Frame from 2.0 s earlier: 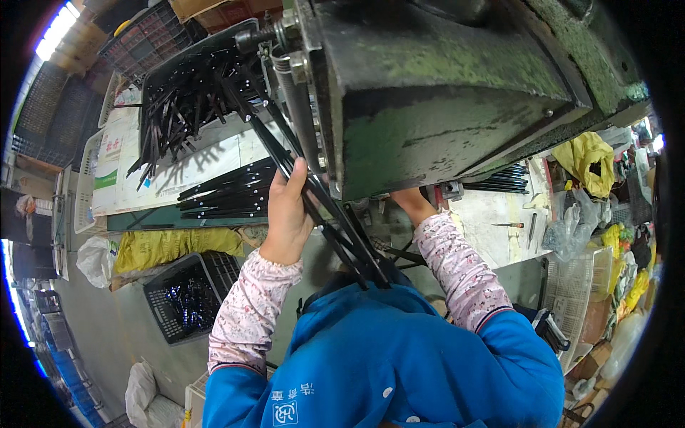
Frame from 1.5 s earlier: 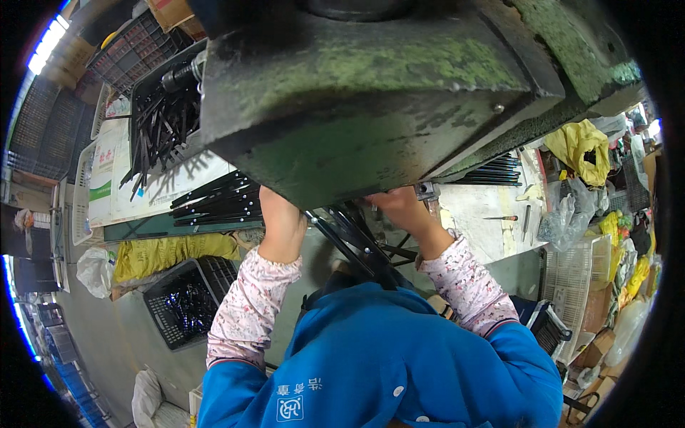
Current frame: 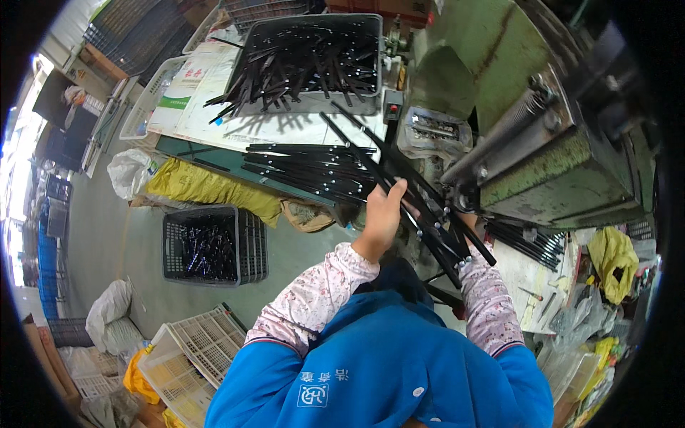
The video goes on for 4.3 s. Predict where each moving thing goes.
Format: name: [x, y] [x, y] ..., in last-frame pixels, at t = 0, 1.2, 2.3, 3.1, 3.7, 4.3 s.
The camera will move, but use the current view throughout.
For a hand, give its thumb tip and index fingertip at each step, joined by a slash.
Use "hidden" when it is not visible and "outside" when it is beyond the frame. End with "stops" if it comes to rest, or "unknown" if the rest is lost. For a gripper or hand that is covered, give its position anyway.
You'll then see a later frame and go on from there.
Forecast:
black riveted metal linkage: hidden hidden [430, 236] [391, 243] [414, 262] [409, 258]
black metal rod: hidden hidden hidden [507, 250] [504, 242] [444, 224]
left hand: [394, 182]/[397, 186] [326, 114]/[330, 101] [411, 197]/[414, 193] [366, 207]/[357, 197] [410, 232]/[404, 219] [375, 206]/[374, 197]
right hand: [453, 198]/[456, 188] [463, 210]/[469, 206] [443, 226]/[440, 207] [495, 234]/[499, 221] [479, 238]/[480, 222] [445, 232]/[449, 217]

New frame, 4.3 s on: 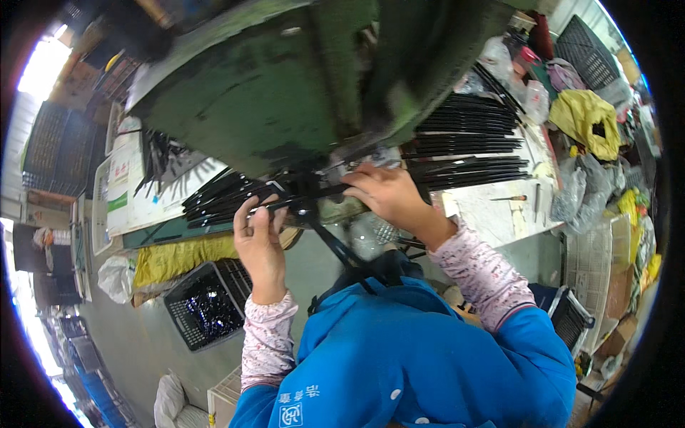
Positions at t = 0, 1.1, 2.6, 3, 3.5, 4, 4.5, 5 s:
black riveted metal linkage: [326, 238] [345, 204] [263, 196] [265, 197] [264, 198] [269, 190] [282, 198] [276, 201]
black metal rod: [342, 189] [396, 195] hidden hidden hidden hidden hidden hidden
left hand: [265, 210]/[264, 202] [392, 209]/[405, 214] [276, 193]/[285, 188] [278, 193]/[286, 188] [281, 196]/[287, 191] [301, 178]/[297, 173] [304, 187]/[298, 178] [314, 203]/[323, 206]
right hand: [350, 195]/[344, 179] [358, 191]/[360, 177] [337, 179]/[332, 177] [357, 176]/[348, 163] [358, 163]/[352, 153] [374, 173]/[371, 161] [333, 190]/[320, 175] [404, 187]/[404, 180]

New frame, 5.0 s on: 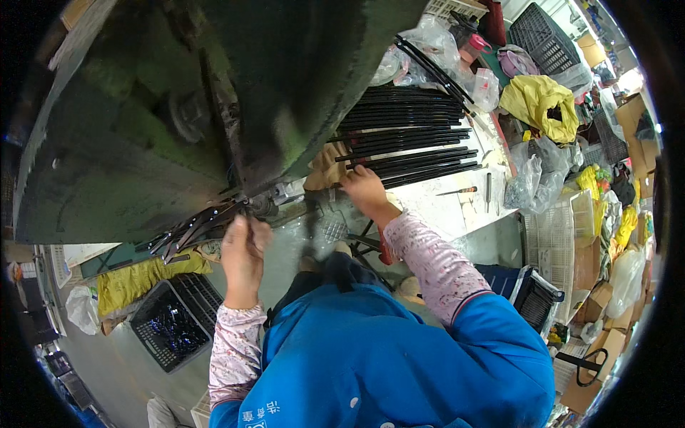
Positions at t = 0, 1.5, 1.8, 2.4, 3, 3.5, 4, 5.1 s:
black riveted metal linkage: [209, 223] [181, 229] [187, 239] [203, 273] [249, 243] [201, 224] [202, 228] [219, 210]
black metal rod: [412, 179] [190, 240] [186, 254] hidden hidden hidden hidden hidden
left hand: [246, 221]/[256, 221] [232, 212]/[229, 198] [237, 216]/[233, 203] [214, 259]/[228, 246] [202, 178]/[204, 165] [203, 213]/[200, 199] [217, 218]/[204, 214] [230, 191]/[239, 195]
right hand: [344, 189]/[344, 182] [287, 180]/[282, 168] [284, 187]/[283, 171] [295, 164]/[293, 152] [305, 161]/[304, 147] [271, 188]/[267, 182] [285, 197]/[282, 184] [344, 138]/[344, 136]

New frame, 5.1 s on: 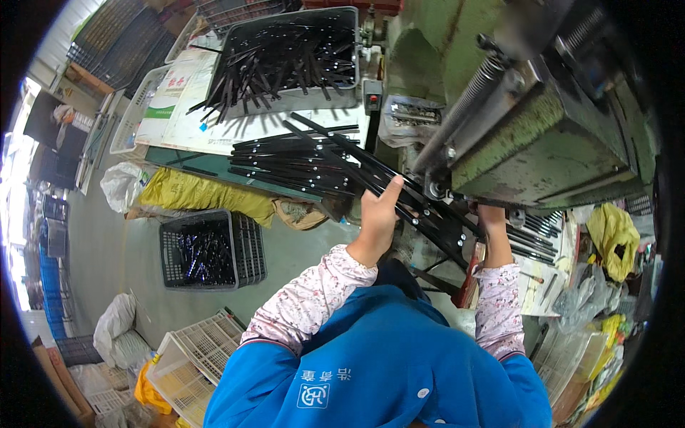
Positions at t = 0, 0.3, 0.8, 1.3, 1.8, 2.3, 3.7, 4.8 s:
black riveted metal linkage: [385, 189] [363, 196] [295, 168] [319, 165] hidden hidden hidden hidden
black riveted metal linkage: hidden hidden hidden [303, 71] [382, 186] [413, 219] [406, 244] [400, 229]
black metal rod: hidden hidden hidden hidden hidden hidden [483, 224] [463, 215]
left hand: [395, 178]/[400, 186] [361, 184]/[364, 193] [309, 154]/[307, 168] [321, 81]/[306, 84] [394, 270]/[401, 247] [397, 178]/[397, 183] [387, 212]/[385, 202] [431, 256]/[435, 255]
right hand: [472, 185]/[472, 182] [471, 196]/[473, 190] [466, 215]/[467, 216] [451, 248]/[455, 251] [375, 229]/[376, 221] [425, 228]/[429, 221] [419, 224]/[413, 200] [432, 206]/[434, 194]

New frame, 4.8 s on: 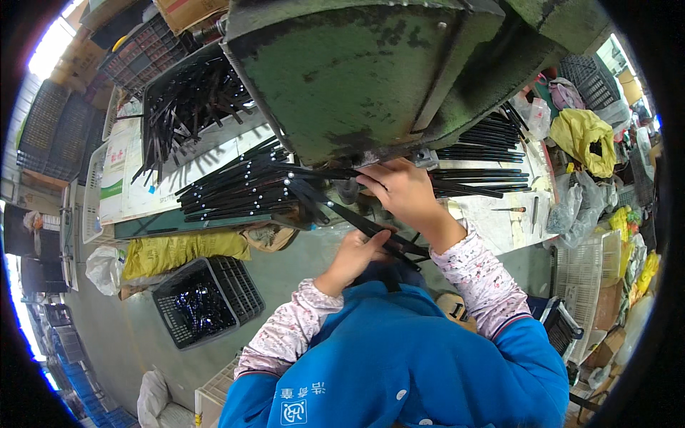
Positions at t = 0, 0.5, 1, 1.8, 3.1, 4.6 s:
black riveted metal linkage: [348, 216] [357, 197] [270, 203] [269, 191] [271, 193] [298, 192]
black metal rod: [401, 180] [411, 196] hidden hidden hidden hidden
left hand: [387, 232]/[394, 229] [398, 210]/[408, 212] [289, 204]/[297, 192] [281, 190]/[290, 186] [283, 194]/[290, 187] [308, 190]/[305, 183]
right hand: [365, 183]/[363, 170] [378, 193]/[381, 180] [391, 162]/[384, 148] [360, 174]/[353, 171] [366, 182]/[369, 170] [351, 193]/[340, 176]

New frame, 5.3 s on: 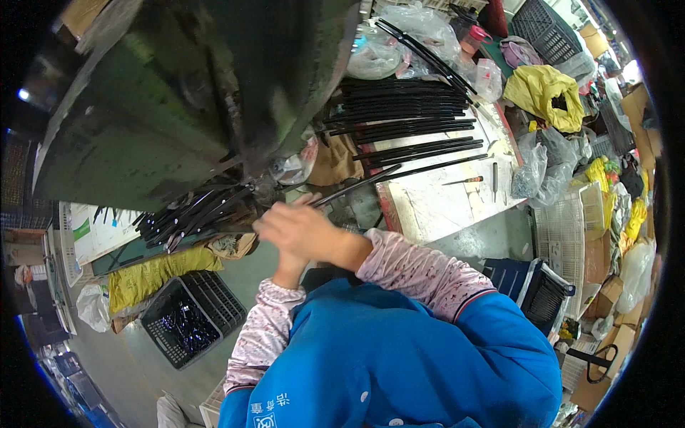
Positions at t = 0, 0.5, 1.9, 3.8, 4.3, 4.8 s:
black riveted metal linkage: [214, 212] [211, 207] [227, 265] [227, 207] [241, 193] [196, 213]
black metal rod: [337, 195] [210, 221] hidden hidden hidden hidden
left hand: [315, 215]/[310, 195] [256, 238]/[259, 237] [241, 263]/[251, 250] [235, 199]/[228, 196] [244, 187]/[246, 185] [190, 207]/[200, 213]
right hand: [272, 239]/[261, 223] [289, 184]/[288, 166] [304, 179]/[302, 143] [286, 187]/[286, 176] [311, 153]/[310, 141] [322, 144]/[320, 139]

